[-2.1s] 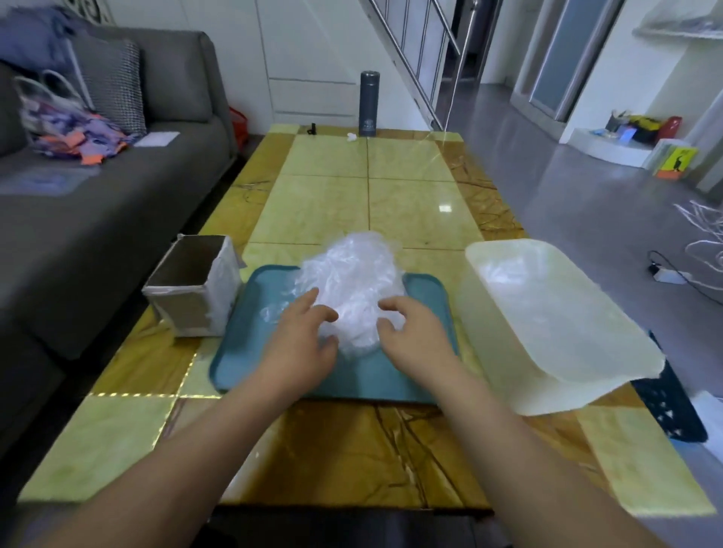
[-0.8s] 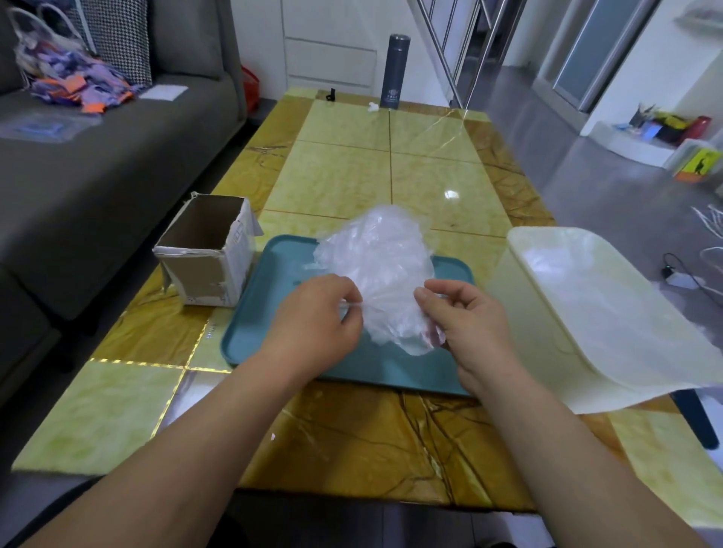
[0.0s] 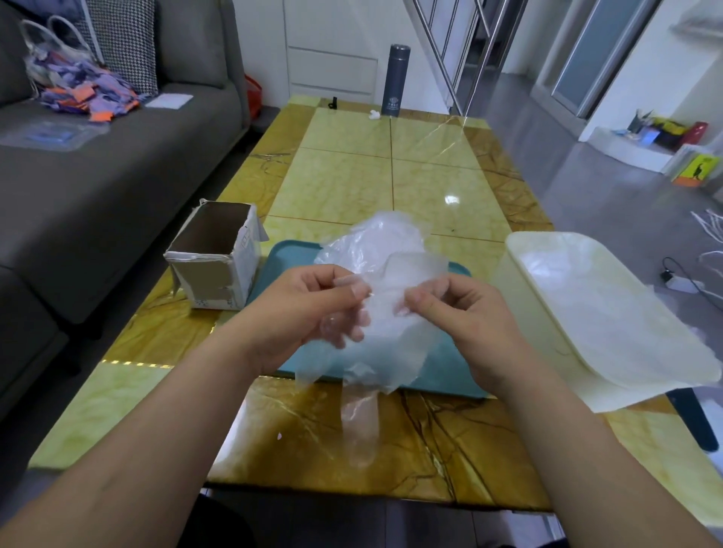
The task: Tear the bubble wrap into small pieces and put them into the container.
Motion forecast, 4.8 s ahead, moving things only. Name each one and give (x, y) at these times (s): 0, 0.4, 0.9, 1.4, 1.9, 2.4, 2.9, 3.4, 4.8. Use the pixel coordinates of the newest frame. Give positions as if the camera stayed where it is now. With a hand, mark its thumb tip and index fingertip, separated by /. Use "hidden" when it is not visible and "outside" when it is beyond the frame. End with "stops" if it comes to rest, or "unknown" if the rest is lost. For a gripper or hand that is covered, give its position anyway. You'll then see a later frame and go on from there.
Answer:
clear disposable plastic glove: (382, 337) (431, 357) (446, 357) (415, 345) (404, 364) (394, 370) (394, 377) (396, 369) (457, 306)
left hand: (366, 293)/(363, 300) (381, 310)/(385, 311) (375, 381)/(383, 363) (381, 304)/(353, 323) (393, 314)/(397, 318) (390, 318)/(398, 327) (388, 333)/(372, 289) (375, 299)/(370, 325) (399, 266)/(418, 269)
right hand: (402, 296)/(414, 308) (445, 292)/(454, 322) (471, 288)/(484, 319) (451, 287)/(447, 307) (435, 273)/(395, 296) (415, 304)/(403, 306) (419, 333)/(401, 302) (420, 310)/(411, 314) (490, 265)/(485, 291)

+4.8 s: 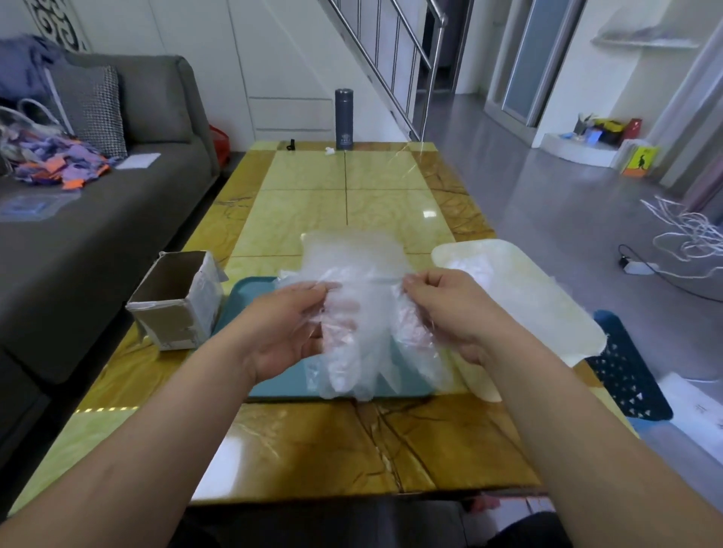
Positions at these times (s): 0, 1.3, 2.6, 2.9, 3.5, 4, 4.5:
clear disposable plastic glove: (364, 316) (526, 324) (520, 303) stops
clear disposable plastic glove: hidden hidden (346, 347) (327, 331) (343, 341) (353, 369) (333, 372)
left hand: (326, 289)/(346, 289) (510, 297)/(503, 285) (328, 344)/(325, 341) (311, 304)/(304, 325) (314, 325)/(318, 329) (328, 364)/(319, 354) (327, 327)/(295, 333)
right hand: (404, 278)/(403, 300) (507, 281)/(497, 254) (376, 346)/(353, 313) (345, 339)/(327, 295) (372, 287)/(365, 298) (376, 302)/(366, 315) (359, 311)/(355, 319)

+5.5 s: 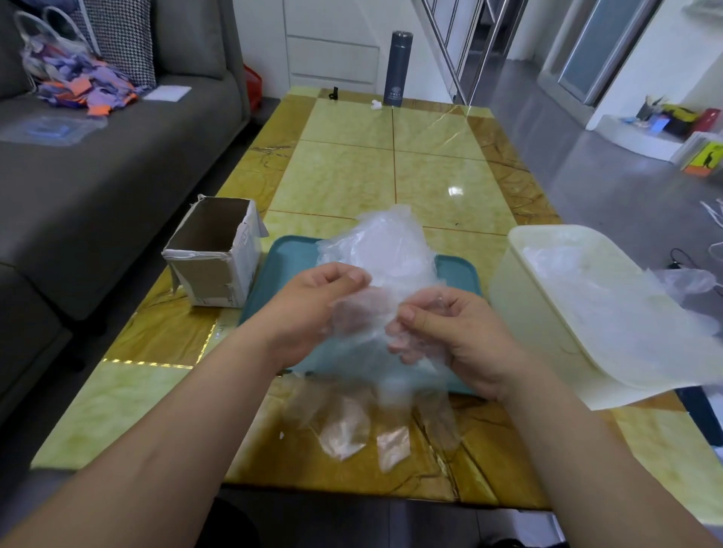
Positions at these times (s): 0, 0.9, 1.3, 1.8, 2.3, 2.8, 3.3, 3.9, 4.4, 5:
clear disposable plastic glove: (378, 362) (393, 357) (400, 358) (473, 317) (659, 290) (658, 315) (647, 348) (655, 339) (629, 313) (629, 313)
left hand: (365, 278)/(368, 282) (376, 296)/(380, 291) (373, 305)/(375, 305) (427, 280)/(427, 281) (598, 262)/(587, 268) (597, 295)/(569, 283) (606, 328)/(578, 315) (600, 284)/(583, 300) (478, 310)/(474, 318) (370, 330)/(368, 330)
right hand: (403, 317)/(399, 314) (407, 298)/(425, 294) (420, 302)/(426, 306) (498, 271)/(499, 286) (670, 238)/(678, 253) (624, 284)/(646, 261) (601, 294)/(586, 285) (606, 281)/(586, 267) (583, 304)/(563, 300) (425, 313)/(418, 285)

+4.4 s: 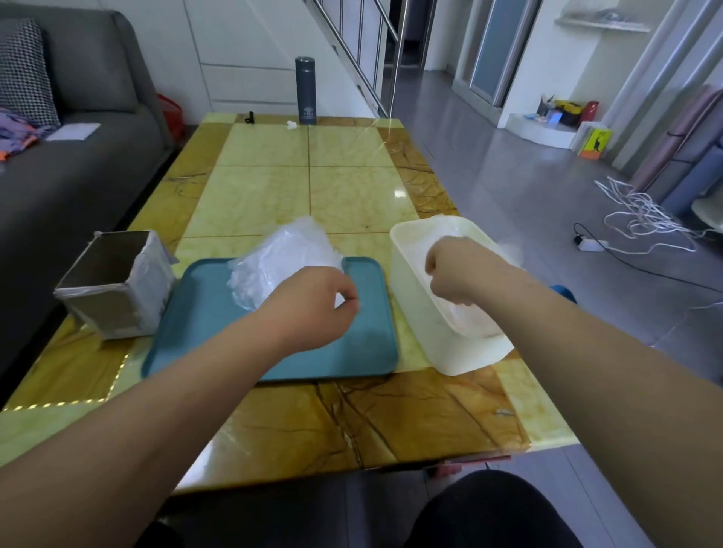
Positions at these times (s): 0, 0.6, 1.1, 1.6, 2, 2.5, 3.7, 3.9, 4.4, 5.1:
clear disposable plastic glove: hidden (310, 313) (293, 284) (334, 345) (331, 337) (295, 313) (303, 357) (311, 358) (305, 351) (326, 302)
left hand: (357, 299)/(356, 306) (278, 334)/(280, 335) (271, 290)/(259, 262) (259, 295)/(261, 303) (275, 300)/(275, 296) (214, 266)/(214, 266) (275, 297)/(266, 306) (279, 306)/(276, 318) (274, 314)/(280, 315) (300, 285)/(306, 287)
right hand: (446, 281)/(435, 280) (328, 310)/(322, 287) (298, 277)/(302, 278) (335, 280)/(338, 301) (328, 281)/(329, 305) (349, 279)/(346, 296) (288, 328)/(303, 298) (312, 301)/(310, 310) (318, 307)/(305, 305) (361, 255)/(349, 256)

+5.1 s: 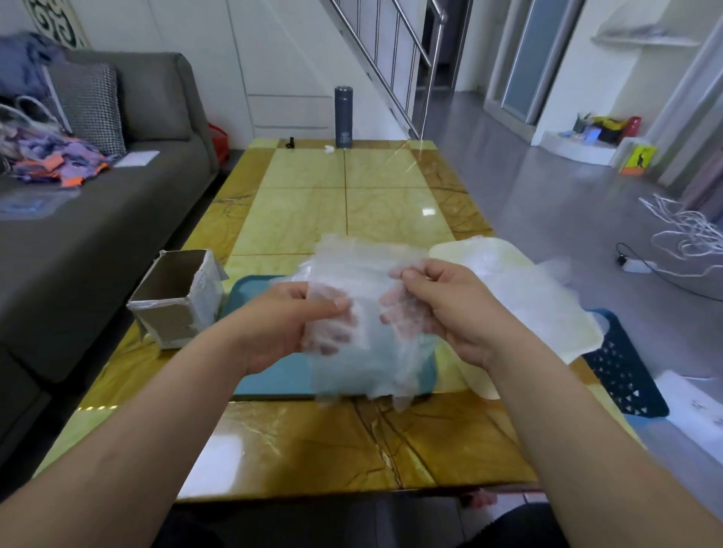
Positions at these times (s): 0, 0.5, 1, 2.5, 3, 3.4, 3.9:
clear disposable plastic glove: (367, 320) (513, 275) (516, 298) stops
left hand: (348, 304)/(351, 305) (484, 268)/(486, 267) (484, 268)/(472, 273) (344, 368)/(348, 343) (312, 329)/(320, 317) (307, 325)/(312, 326) (298, 309)/(296, 314)
right hand: (405, 276)/(392, 277) (542, 250)/(549, 264) (529, 249)/(534, 233) (376, 327)/(369, 299) (362, 343)/(358, 318) (358, 320)/(359, 323) (352, 337)/(355, 302)

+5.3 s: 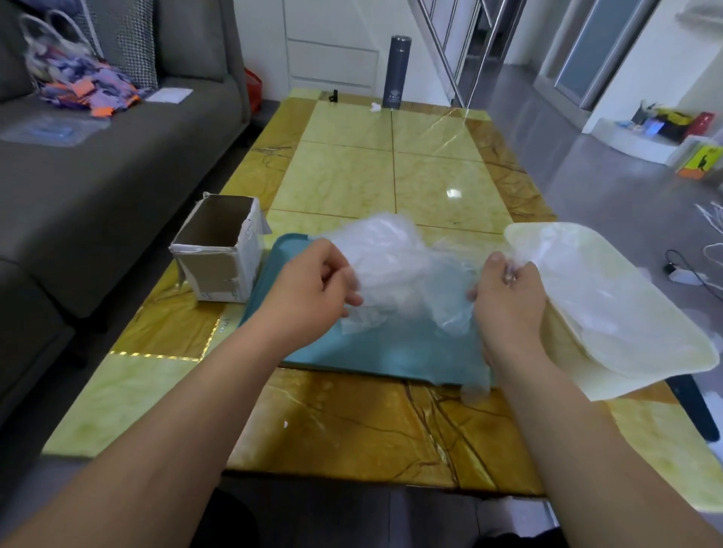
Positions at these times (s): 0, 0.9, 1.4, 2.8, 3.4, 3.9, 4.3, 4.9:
clear disposable plastic glove: (418, 292) (410, 296) (372, 318) (388, 348) (388, 333) (386, 322) (425, 302) (623, 276)
left hand: (348, 267)/(345, 274) (363, 267)/(338, 285) (371, 253)/(377, 243) (392, 272)/(385, 277) (376, 275)/(379, 273) (369, 279)/(371, 283) (399, 251)/(403, 257) (588, 228)/(557, 246)
right hand: (503, 251)/(493, 269) (510, 235)/(506, 248) (416, 256)/(420, 265) (421, 264)/(390, 286) (433, 270)/(401, 285) (427, 300)/(414, 311) (497, 254)/(491, 273) (682, 235)/(699, 260)

